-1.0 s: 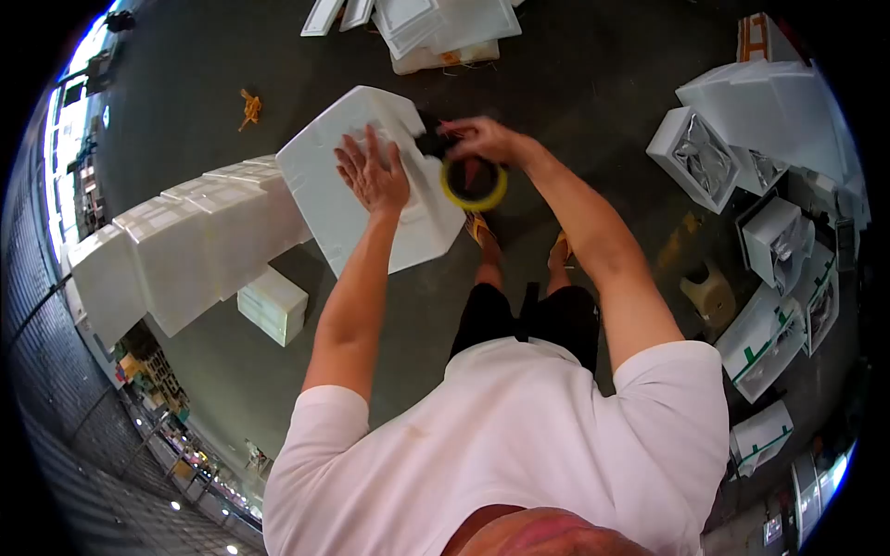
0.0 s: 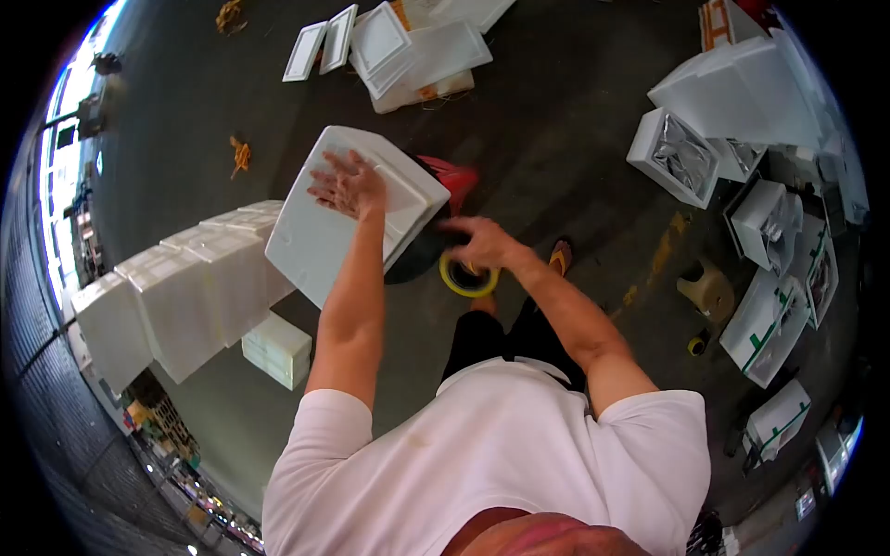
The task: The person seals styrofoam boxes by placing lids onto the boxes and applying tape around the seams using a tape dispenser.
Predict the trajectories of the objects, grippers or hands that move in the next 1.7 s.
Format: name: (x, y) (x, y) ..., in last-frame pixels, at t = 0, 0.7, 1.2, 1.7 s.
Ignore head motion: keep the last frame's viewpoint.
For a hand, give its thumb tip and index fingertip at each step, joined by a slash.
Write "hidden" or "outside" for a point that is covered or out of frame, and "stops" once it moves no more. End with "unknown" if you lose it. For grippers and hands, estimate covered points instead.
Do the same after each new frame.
white styrofoam box: (353, 214) (352, 235) (363, 216) (355, 241)
tape dispenser with yellow roll: (467, 267) (472, 214) (467, 191) (476, 222)
left hand: (353, 153)/(324, 153) (394, 188)/(357, 155) (402, 212)/(380, 168) (353, 199)/(311, 185)
right hand: (449, 265)/(436, 237) (490, 189)/(502, 172) (453, 177)/(440, 163) (460, 211)/(449, 188)

